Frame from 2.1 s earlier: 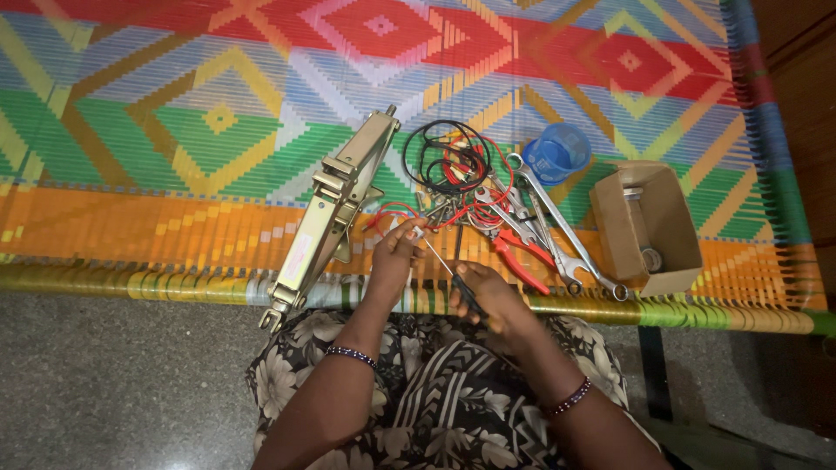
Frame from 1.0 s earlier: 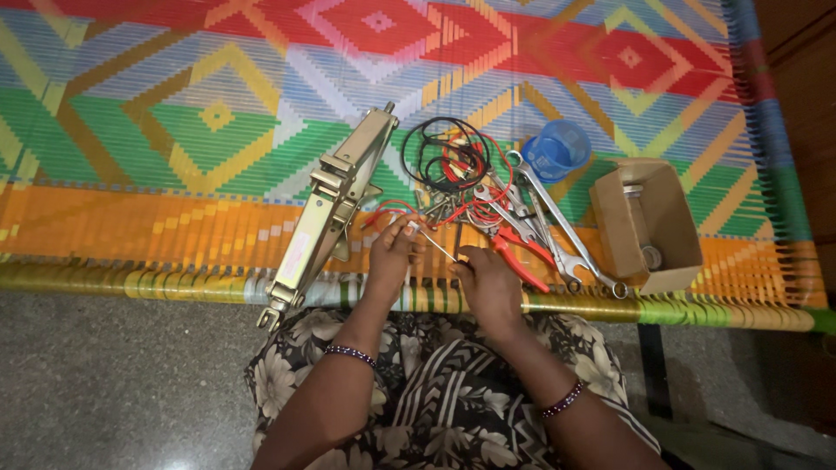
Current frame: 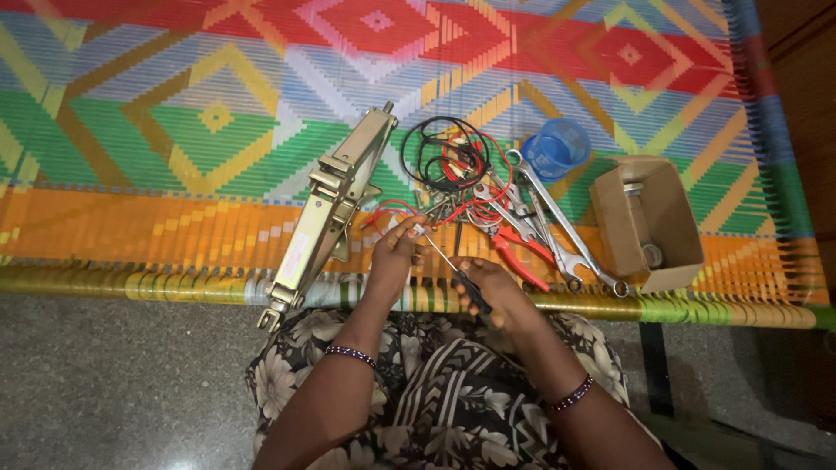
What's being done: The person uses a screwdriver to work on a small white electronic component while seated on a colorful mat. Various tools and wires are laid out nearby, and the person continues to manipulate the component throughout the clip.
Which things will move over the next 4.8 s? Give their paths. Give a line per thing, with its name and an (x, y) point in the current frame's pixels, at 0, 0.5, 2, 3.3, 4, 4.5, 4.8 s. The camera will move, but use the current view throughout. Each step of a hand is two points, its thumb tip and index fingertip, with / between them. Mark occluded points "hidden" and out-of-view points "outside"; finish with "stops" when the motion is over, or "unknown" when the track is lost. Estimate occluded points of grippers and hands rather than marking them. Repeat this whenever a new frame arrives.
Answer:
black-handled screwdriver: (457, 273) (454, 262) (452, 258) (454, 255) (457, 265) stops

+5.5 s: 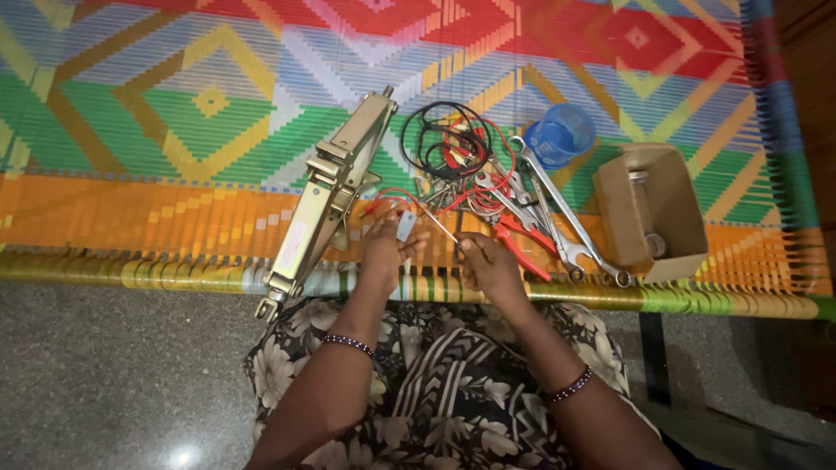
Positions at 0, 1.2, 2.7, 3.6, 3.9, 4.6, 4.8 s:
left hand: (391, 214)/(405, 210) (399, 216)/(413, 211) (407, 219)/(415, 208) (409, 222)/(419, 212) (395, 215)/(410, 210) stops
right hand: (465, 244)/(456, 239) (464, 260)/(454, 239) (463, 264)/(454, 238) (458, 259)/(445, 259) (452, 259)/(453, 246) (456, 250)/(454, 240) (456, 249)/(455, 238)

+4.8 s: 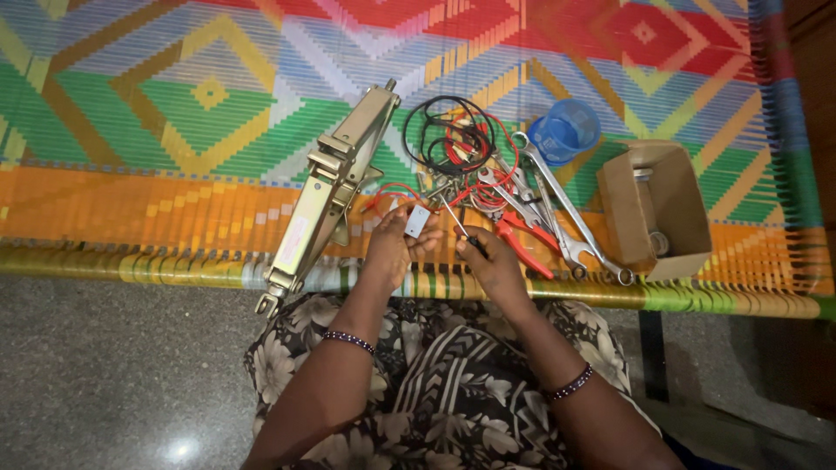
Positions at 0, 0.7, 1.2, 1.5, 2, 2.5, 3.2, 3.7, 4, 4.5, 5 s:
black-handled screwdriver: (465, 232) (464, 231) (454, 241) (455, 240) (456, 241) (458, 242) (458, 250) (458, 240) (458, 237) (462, 246) (457, 240)
left hand: (398, 207)/(420, 205) (403, 210)/(425, 210) (404, 208)/(418, 202) (405, 208)/(417, 201) (408, 209)/(418, 202) (411, 211)/(420, 203) stops

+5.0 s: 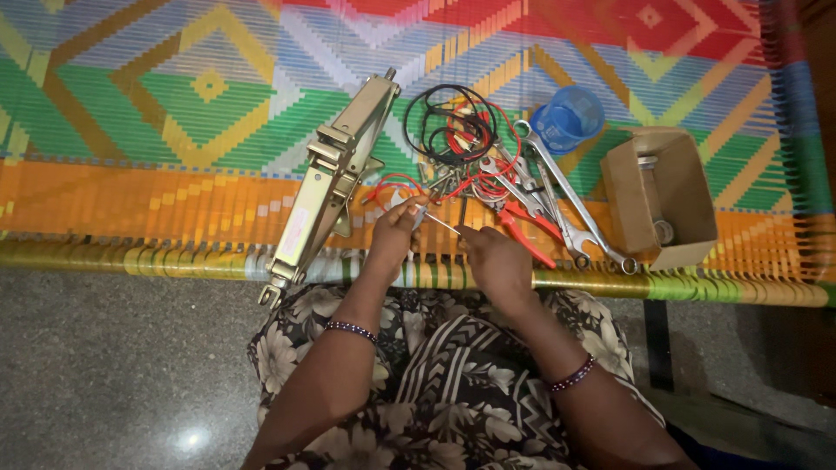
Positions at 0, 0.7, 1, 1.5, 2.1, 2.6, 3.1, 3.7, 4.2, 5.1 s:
black-handled screwdriver: (460, 232) (457, 227) (458, 232) (466, 225) (461, 224) (462, 228) (465, 230) (471, 224) (477, 221) (462, 227)
right hand: (468, 244)/(460, 226) (472, 249)/(463, 223) (471, 253)/(462, 230) (471, 236)/(467, 219) (472, 239)/(465, 220) (475, 249)/(465, 221) (485, 250)/(470, 221) (483, 244)/(475, 219) (471, 231)/(470, 215) (469, 241)/(464, 209)

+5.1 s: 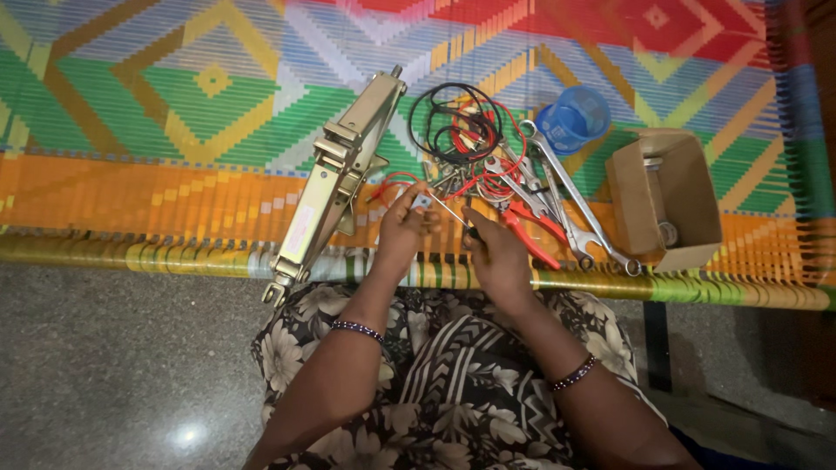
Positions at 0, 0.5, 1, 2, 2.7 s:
black-handled screwdriver: (465, 226) (463, 230) (461, 225) (463, 244) (464, 236)
left hand: (420, 210)/(424, 186) (421, 207)/(423, 182) (420, 209)/(422, 184) (417, 214)/(432, 186) (410, 196)/(426, 191)
right hand: (472, 240)/(467, 208) (464, 244)/(464, 224) (465, 244)/(464, 219) (473, 234)/(451, 245) (477, 230)/(458, 233)

